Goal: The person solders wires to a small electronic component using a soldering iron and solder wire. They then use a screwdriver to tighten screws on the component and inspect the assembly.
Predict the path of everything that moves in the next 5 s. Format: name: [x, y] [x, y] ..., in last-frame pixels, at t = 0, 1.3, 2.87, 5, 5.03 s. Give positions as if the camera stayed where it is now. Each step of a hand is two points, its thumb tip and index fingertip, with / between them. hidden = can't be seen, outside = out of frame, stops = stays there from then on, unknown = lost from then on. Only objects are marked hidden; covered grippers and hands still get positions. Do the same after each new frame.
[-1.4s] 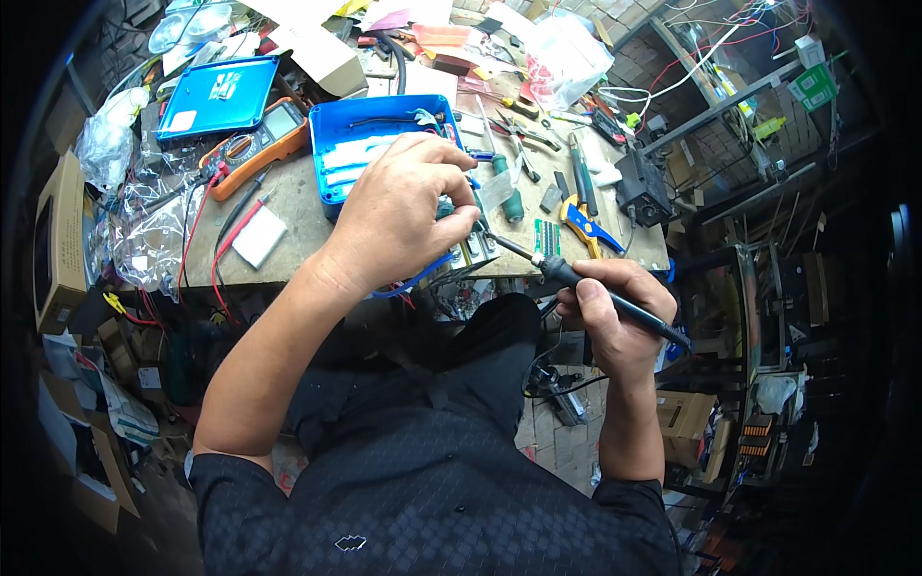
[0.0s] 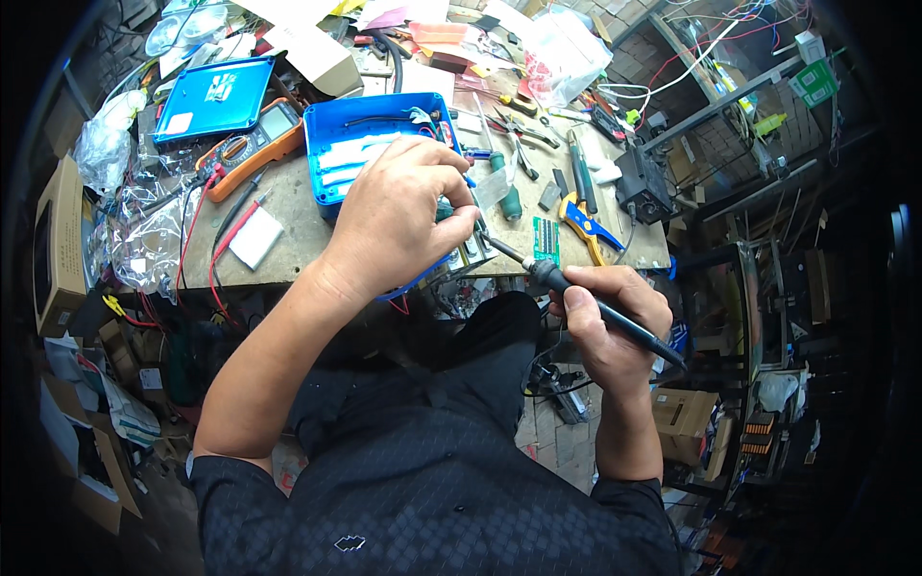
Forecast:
black soldering iron: [579, 294] [565, 310] [565, 311] [605, 306] [607, 307]
right hand: [576, 290]/[571, 270] [551, 312]/[562, 288] [553, 317]/[563, 289] [601, 316]/[611, 289] [605, 316]/[615, 289]

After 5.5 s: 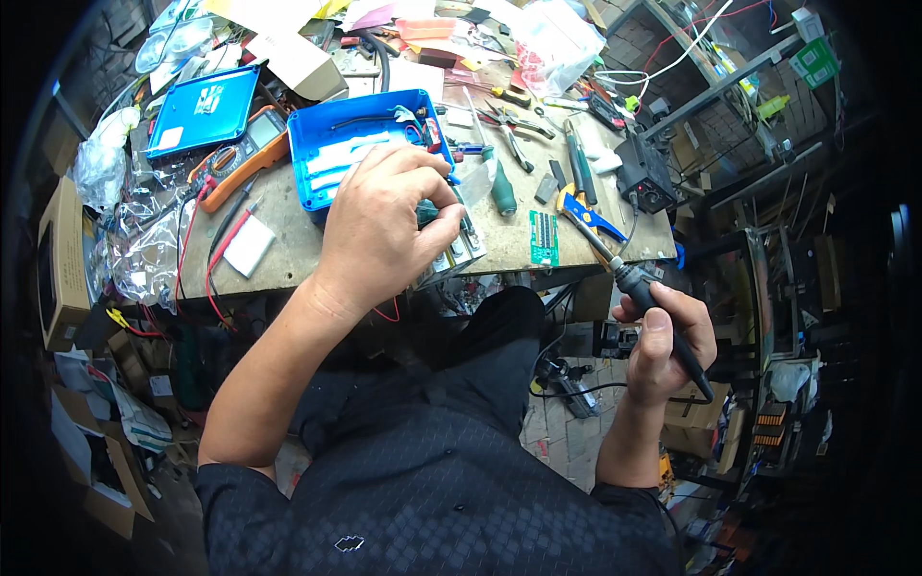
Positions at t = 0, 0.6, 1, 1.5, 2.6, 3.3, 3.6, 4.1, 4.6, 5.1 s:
black soldering iron: [643, 297] [654, 296] [657, 298] [664, 299] [666, 246] stops
battery pack with circuit board and wires: [447, 239] [447, 238] [446, 238] [442, 239] [432, 225] stops
thin red wire: [392, 317] [392, 317] [392, 317] [392, 317] [392, 317] [392, 317] [392, 317] [392, 317] [383, 309] [366, 332]
left hand: [447, 210]/[437, 206] [445, 210]/[435, 204] [443, 210]/[435, 205] [441, 210]/[434, 204] [324, 294]/[307, 266] [335, 306]/[329, 299] [345, 311]/[344, 312] [369, 316]/[368, 309] [392, 309]/[395, 292] [384, 350]/[382, 349]
right hand: [651, 310]/[655, 282] [661, 313]/[662, 287] [660, 314]/[661, 288] [666, 313]/[667, 288] [658, 243]/[666, 242] [655, 250]/[664, 260] [651, 246]/[653, 250] [626, 271]/[611, 259] [587, 302]/[573, 291] [400, 351]/[389, 325]

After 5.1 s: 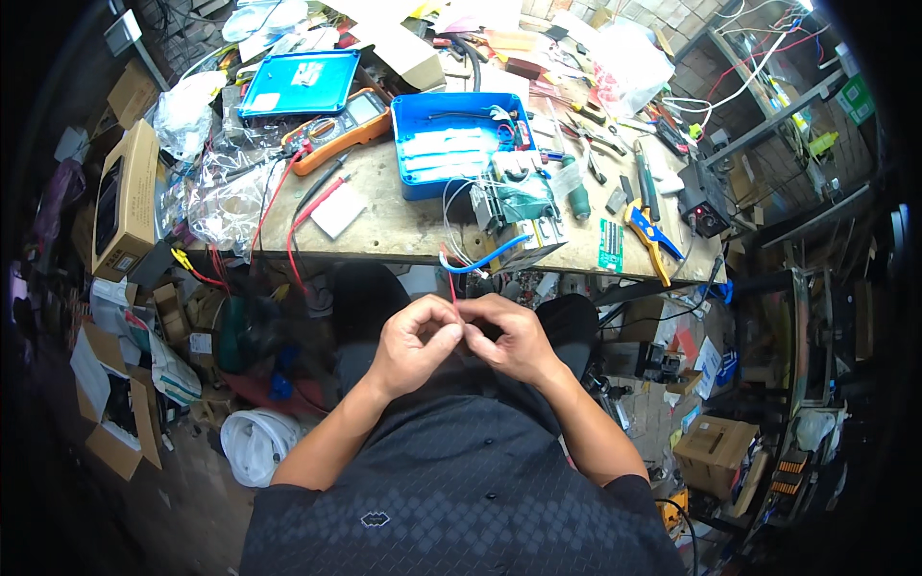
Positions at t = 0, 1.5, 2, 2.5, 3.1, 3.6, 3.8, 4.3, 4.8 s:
thin red wire: [454, 297] [530, 444] [560, 383] [558, 344] [494, 280] [504, 214] [493, 214] [529, 199] hidden
left hand: [455, 327]/[453, 326] [501, 481]/[498, 458] [538, 440]/[550, 420] [492, 416]/[482, 378] [455, 310]/[453, 310] [450, 250]/[448, 248] [439, 244]/[438, 241] [487, 191]/[477, 193] [521, 199]/[506, 209]
right hand: [468, 332]/[462, 305] [536, 443]/[531, 396] [593, 407]/[583, 397] [579, 369]/[573, 357] [536, 280]/[549, 242] [505, 312]/[524, 263] [539, 268]/[552, 230] [544, 216]/[541, 208] [544, 225]/[538, 219]

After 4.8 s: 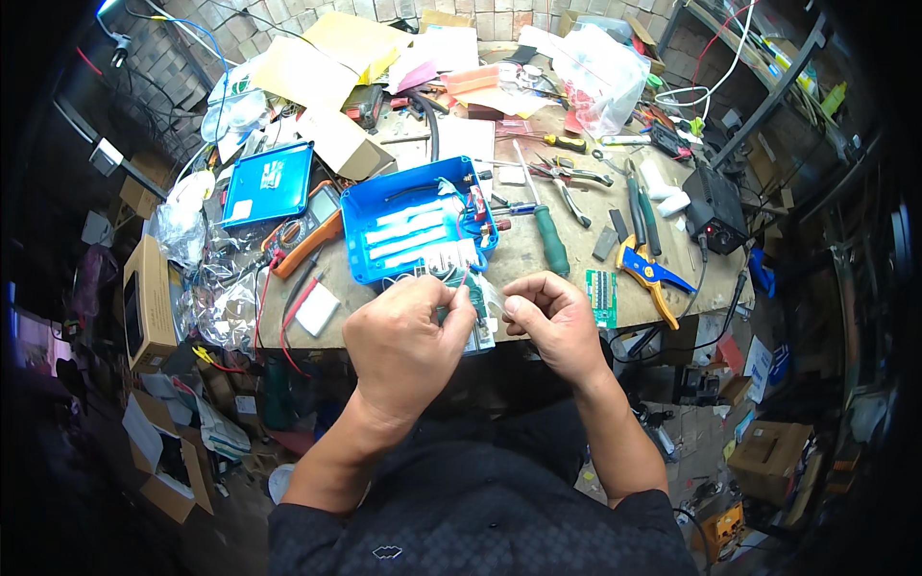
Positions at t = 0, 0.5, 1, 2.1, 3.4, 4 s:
black soldering iron: [738, 291] [738, 291] [738, 291] [818, 269] [573, 290] [571, 291]
left hand: [460, 291]/[444, 307] [462, 293]/[447, 310] [445, 289]/[426, 310] [468, 290]/[453, 307] stops
right hand: [507, 301]/[503, 292] [521, 299]/[514, 291] [663, 288]/[661, 281] [830, 309]/[823, 275] [540, 301]/[524, 276] [537, 301]/[515, 278]

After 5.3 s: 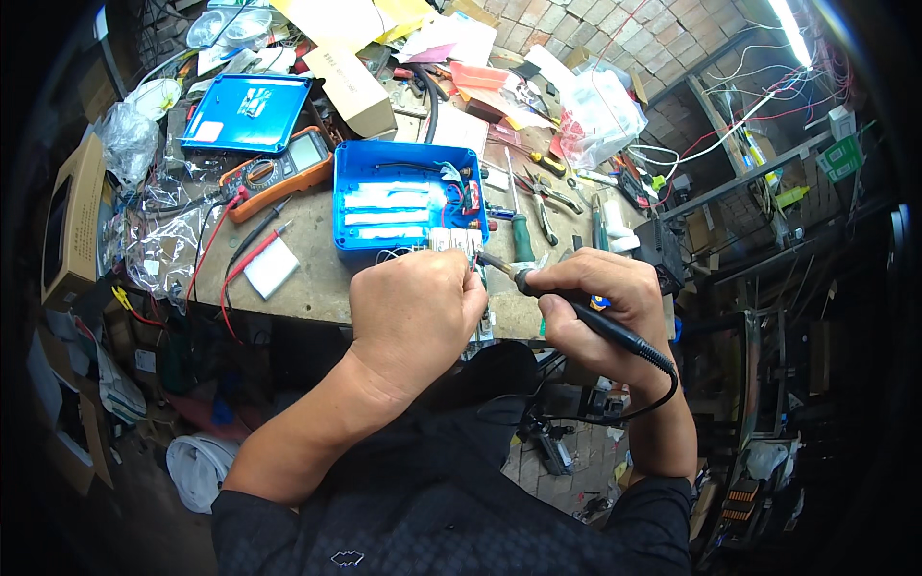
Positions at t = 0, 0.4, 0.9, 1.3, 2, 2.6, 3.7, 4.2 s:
black soldering iron: [569, 301] [570, 300] [592, 302] [630, 303] [685, 322] [713, 346] [663, 319] [667, 320]
left hand: [473, 279]/[456, 290] [472, 278]/[454, 291] [473, 279]/[456, 290] [471, 277]/[454, 290] [467, 278]/[448, 288] [462, 278]/[445, 289] [374, 355]/[345, 272] [401, 313]/[377, 260]
right hand: [551, 302]/[538, 279] [551, 302]/[540, 279] [581, 304]/[565, 280] [632, 311]/[621, 285] [688, 330]/[684, 304] [717, 346]/[716, 328] [674, 328]/[679, 305] [486, 366]/[509, 340]

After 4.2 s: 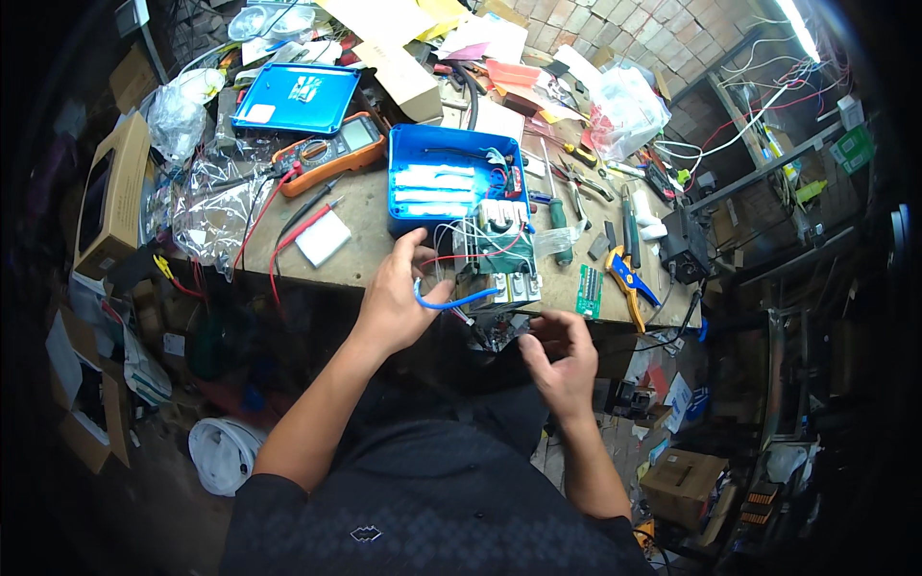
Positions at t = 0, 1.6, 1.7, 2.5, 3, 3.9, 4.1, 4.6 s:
battery pack with circuit board and wires: [504, 256] [476, 276] [476, 277] [472, 274] [456, 274] [471, 266] [475, 272] [482, 260]
thin red wire: [458, 258] [554, 289] [554, 290] [481, 292] [472, 280] [512, 258] [508, 256] [511, 237]
blue plastic box: [455, 177] [455, 177] [455, 177] [455, 177] [455, 177] [484, 170] [492, 172] [492, 172]
left hand: [445, 286]/[423, 236] [535, 363]/[529, 355] [533, 362]/[528, 355] [453, 369]/[462, 352] [392, 300]/[384, 292] [420, 192]/[393, 186] [420, 230]/[402, 201] [434, 231]/[433, 230]
right hand: [525, 339]/[547, 315] [484, 335]/[487, 322] [480, 335]/[484, 321] [414, 317]/[436, 303] [442, 311]/[445, 298] [493, 295]/[488, 315] [517, 295]/[512, 302] [501, 315]/[511, 283]

